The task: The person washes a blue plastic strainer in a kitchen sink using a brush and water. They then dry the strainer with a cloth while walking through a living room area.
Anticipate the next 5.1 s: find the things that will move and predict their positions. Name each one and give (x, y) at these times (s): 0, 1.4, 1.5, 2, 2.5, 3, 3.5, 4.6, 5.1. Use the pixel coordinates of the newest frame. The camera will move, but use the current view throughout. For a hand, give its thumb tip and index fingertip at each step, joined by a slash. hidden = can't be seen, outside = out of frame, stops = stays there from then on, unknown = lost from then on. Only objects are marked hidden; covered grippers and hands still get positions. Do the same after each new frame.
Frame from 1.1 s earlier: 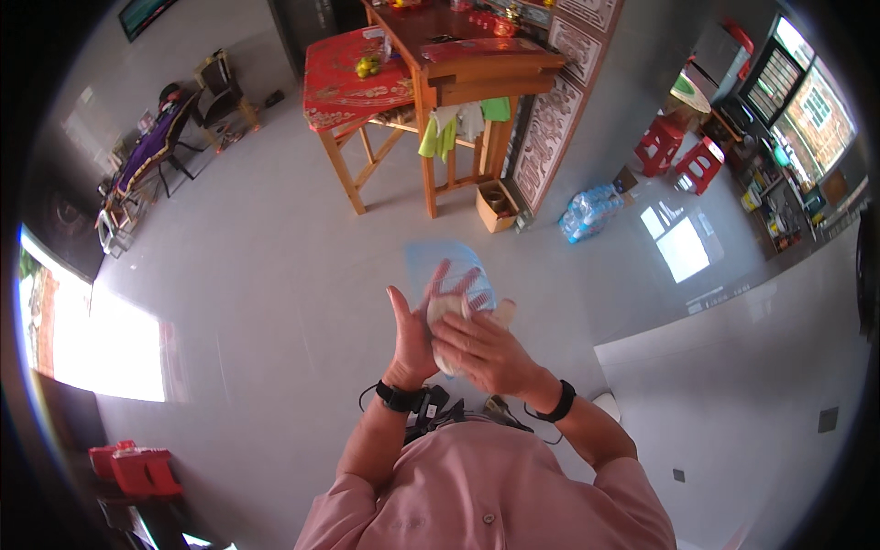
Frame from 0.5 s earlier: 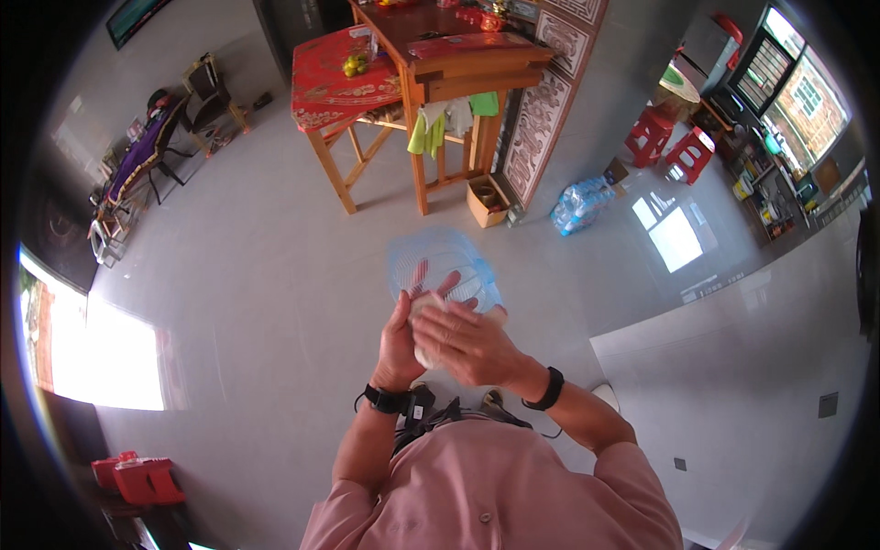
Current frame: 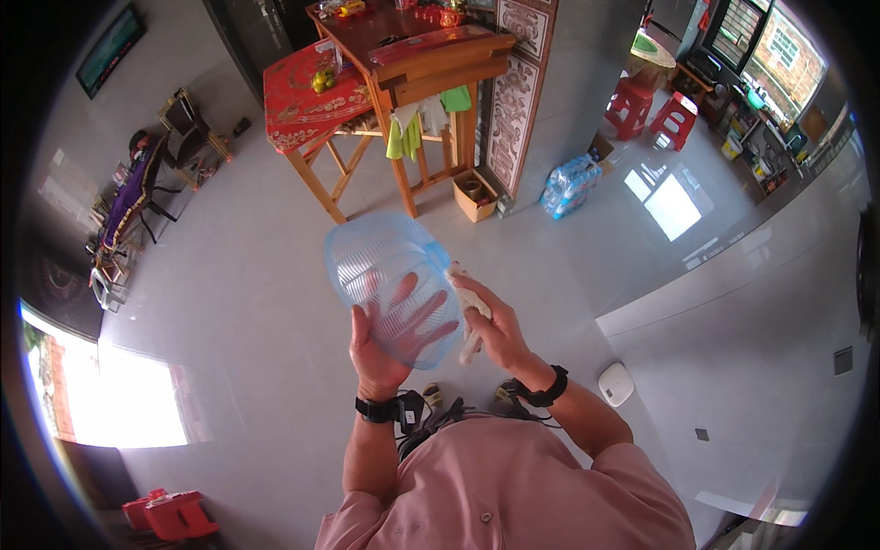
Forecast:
translucent blue plastic strainer: (396, 289) (429, 301) (423, 301) (383, 302) (419, 304) (430, 301) (431, 303) (427, 308) (437, 290)
beige drying cloth: (470, 311) (419, 316) (419, 294) (478, 328) (471, 290) (428, 322) (420, 332) (476, 296) (431, 311)
left hand: (354, 305)/(384, 271) (387, 293)/(423, 268) (392, 297)/(425, 272) (324, 311)/(353, 269) (391, 322)/(414, 267) (372, 302)/(434, 275) (364, 299)/(424, 273) (397, 330)/(421, 280) (467, 349)/(468, 315)
right hand: (465, 311)/(457, 278) (420, 334)/(402, 311) (417, 310)/(407, 282) (479, 309)/(470, 288) (469, 303)/(464, 267) (447, 354)/(418, 330) (434, 362)/(405, 340) (477, 308)/(471, 273) (441, 343)/(416, 315)

